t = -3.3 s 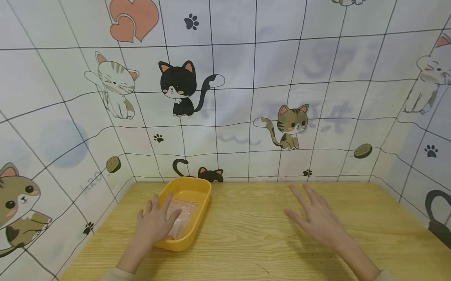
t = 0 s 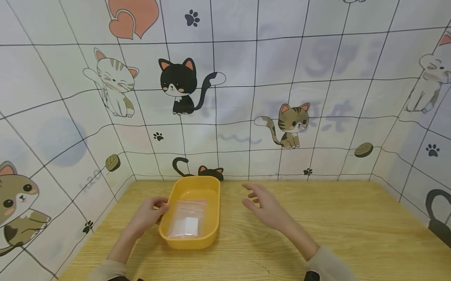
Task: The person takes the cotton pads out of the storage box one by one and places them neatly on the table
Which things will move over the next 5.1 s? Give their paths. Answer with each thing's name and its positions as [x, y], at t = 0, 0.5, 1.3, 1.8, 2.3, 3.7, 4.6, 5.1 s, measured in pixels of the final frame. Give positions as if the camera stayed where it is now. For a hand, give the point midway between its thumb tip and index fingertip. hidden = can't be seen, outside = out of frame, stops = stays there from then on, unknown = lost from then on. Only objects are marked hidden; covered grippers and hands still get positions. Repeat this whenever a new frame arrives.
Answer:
cotton pad in clear zip bag: [192, 219] [192, 219] [192, 219] [192, 219] [192, 219] [186, 220] [184, 217] [181, 218]
right hand: [245, 192] [232, 192] [212, 195] [208, 197] [204, 203] [204, 214] [204, 208] [201, 209]

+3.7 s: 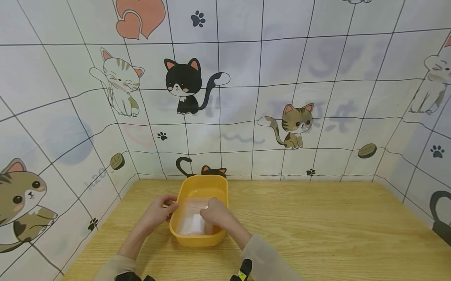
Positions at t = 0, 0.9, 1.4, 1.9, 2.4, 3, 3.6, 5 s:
cotton pad in clear zip bag: [197, 218] [195, 215] [193, 215] [195, 211] [198, 207] [201, 203] [214, 198] [244, 183]
right hand: [209, 213] [208, 208] [205, 209] [204, 202] [205, 198] [210, 193] [222, 188] [251, 173]

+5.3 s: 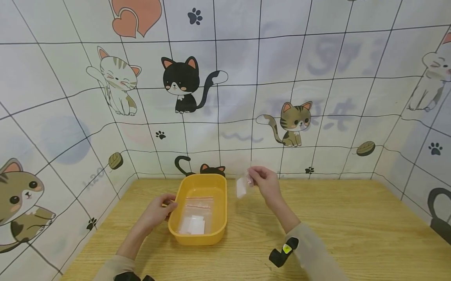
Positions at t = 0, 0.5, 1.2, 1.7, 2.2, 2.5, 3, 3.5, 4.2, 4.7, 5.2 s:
cotton pad in clear zip bag: [242, 182] [243, 185] [244, 191] [244, 195] stops
right hand: [251, 170] [251, 173] [251, 178] [253, 182] [256, 186] [258, 189] [260, 191] [260, 192] [260, 193] [261, 193] [263, 189]

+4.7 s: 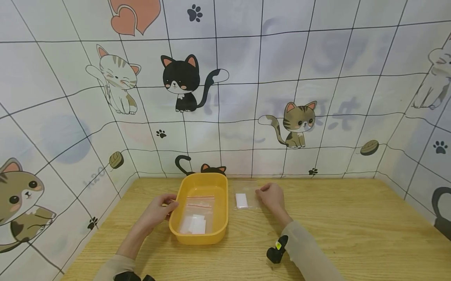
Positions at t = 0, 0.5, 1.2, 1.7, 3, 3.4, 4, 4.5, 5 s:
right hand: [262, 192] [264, 189] [255, 184] [247, 181] [217, 189] [211, 195] [208, 204] [210, 210] [207, 216]

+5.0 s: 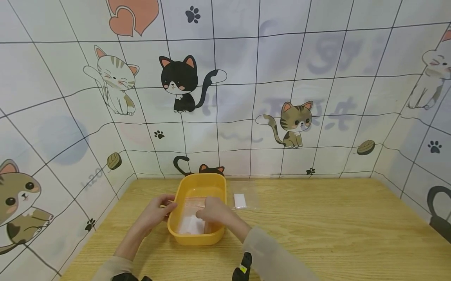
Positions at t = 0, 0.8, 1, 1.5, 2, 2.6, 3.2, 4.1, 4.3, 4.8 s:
cotton pad in clear zip bag: [196, 219] [196, 218] [196, 218] [194, 218] [191, 218] [190, 217] [192, 211] [197, 203] [199, 201] [206, 196]
right hand: [205, 216] [206, 218] [207, 218] [208, 217] [202, 220] [199, 214] [200, 207] [206, 199] [208, 196] [215, 192]

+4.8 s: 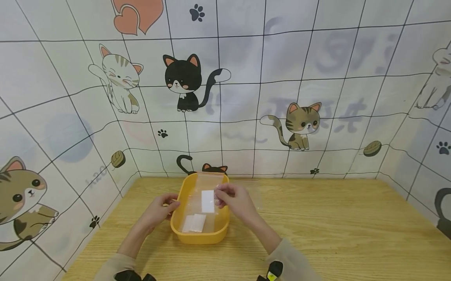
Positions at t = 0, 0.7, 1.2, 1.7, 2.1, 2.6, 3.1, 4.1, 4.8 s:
cotton pad in clear zip bag: [209, 197] [223, 193] [238, 190] [249, 188] [257, 185] [264, 186] [271, 187] [274, 192] [273, 195]
right hand: [217, 193] [232, 190] [246, 185] [259, 182] [267, 178] [272, 178] [280, 179] [282, 186] [283, 189]

